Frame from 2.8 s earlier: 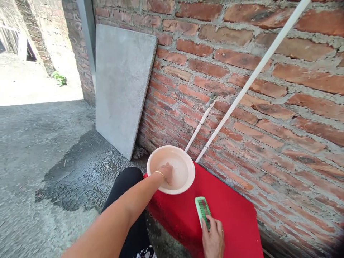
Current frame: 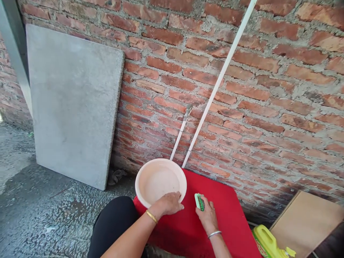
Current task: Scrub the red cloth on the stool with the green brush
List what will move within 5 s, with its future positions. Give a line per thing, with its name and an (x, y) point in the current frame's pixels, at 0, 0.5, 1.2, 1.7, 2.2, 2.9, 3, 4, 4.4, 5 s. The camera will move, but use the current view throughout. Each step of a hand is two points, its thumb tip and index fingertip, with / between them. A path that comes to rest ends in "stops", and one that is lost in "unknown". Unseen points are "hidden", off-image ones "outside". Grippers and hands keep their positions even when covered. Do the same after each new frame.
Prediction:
green scrub brush: (200, 203) (200, 197) (211, 197) (186, 191) (188, 190) (187, 185) (185, 183) (192, 212) (218, 224) (203, 217)
right hand: (200, 207)/(200, 196) (198, 201)/(198, 193) (209, 199)/(211, 193) (186, 196)/(185, 188) (189, 195)/(188, 187) (188, 189)/(187, 182) (185, 188)/(183, 180) (197, 222)/(193, 208) (217, 228)/(217, 218) (205, 224)/(203, 212)

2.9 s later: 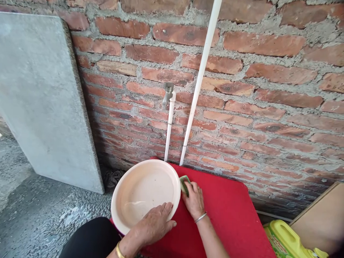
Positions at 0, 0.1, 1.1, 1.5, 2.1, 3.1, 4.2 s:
green scrub brush: (185, 186) (183, 184) (192, 221) (225, 233) (206, 226) (197, 214) (184, 227)
right hand: (187, 192)/(185, 182) (184, 190)/(181, 181) (199, 232)/(193, 215) (224, 239)/(224, 225) (208, 237)/(206, 221) (200, 225)/(196, 210) (189, 238)/(184, 219)

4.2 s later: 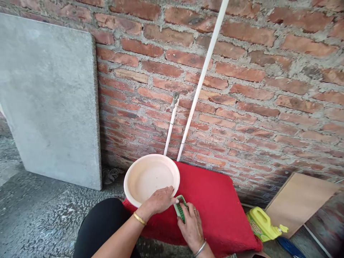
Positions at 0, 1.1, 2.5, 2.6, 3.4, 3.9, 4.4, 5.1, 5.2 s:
green scrub brush: (181, 209) (198, 216) (192, 219) (197, 219) (224, 219) (178, 213) (178, 202) (186, 192) (198, 195)
right hand: (185, 217)/(181, 202) (195, 223)/(200, 213) (194, 226)/(196, 214) (197, 224)/(200, 214) (222, 218)/(228, 217) (180, 218)/(182, 208) (178, 202)/(179, 194) (186, 195)/(187, 187) (197, 197)/(199, 190)

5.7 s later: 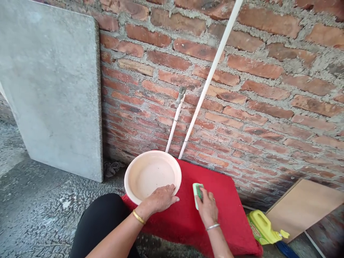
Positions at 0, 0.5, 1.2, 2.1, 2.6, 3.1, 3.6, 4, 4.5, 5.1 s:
green scrub brush: (198, 194) (199, 192) (183, 202) (224, 211) (174, 211) (221, 212) (187, 202) (182, 204) (225, 210) (179, 198)
right hand: (199, 196)/(200, 190) (199, 195)/(200, 188) (186, 206)/(186, 198) (222, 211)/(225, 206) (173, 214)/(172, 203) (218, 213)/(222, 207) (188, 206)/(188, 199) (183, 208)/(182, 199) (223, 210)/(227, 205) (179, 200)/(177, 193)

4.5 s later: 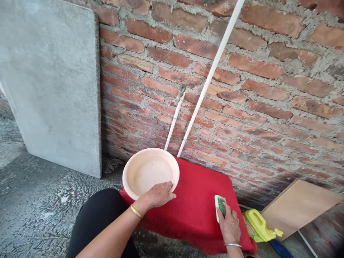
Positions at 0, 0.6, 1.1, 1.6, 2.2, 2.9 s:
green scrub brush: (221, 208) (176, 195) (220, 199) (185, 185) (212, 188) (192, 180)
right hand: (219, 208)/(223, 203) (176, 197)/(174, 190) (219, 199)/(222, 195) (187, 187)/(187, 182) (210, 189)/(212, 184) (192, 181)/(193, 176)

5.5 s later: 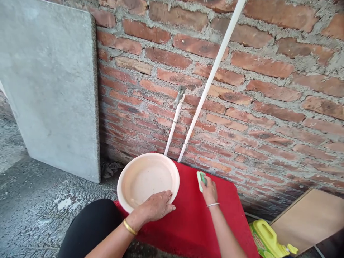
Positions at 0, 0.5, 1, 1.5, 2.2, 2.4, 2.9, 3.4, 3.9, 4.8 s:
green scrub brush: (202, 181) (187, 175) (233, 197) (237, 214) (237, 224) (225, 218) (182, 210) (237, 227) (193, 212) (237, 221)
right hand: (203, 181)/(205, 177) (188, 179)/(188, 173) (232, 198)/(236, 195) (236, 216)/(242, 213) (237, 225)/(241, 221) (224, 220)/(226, 215) (183, 217)/(182, 207) (237, 228)/(242, 224) (195, 218)/(194, 210) (238, 222)/(242, 219)

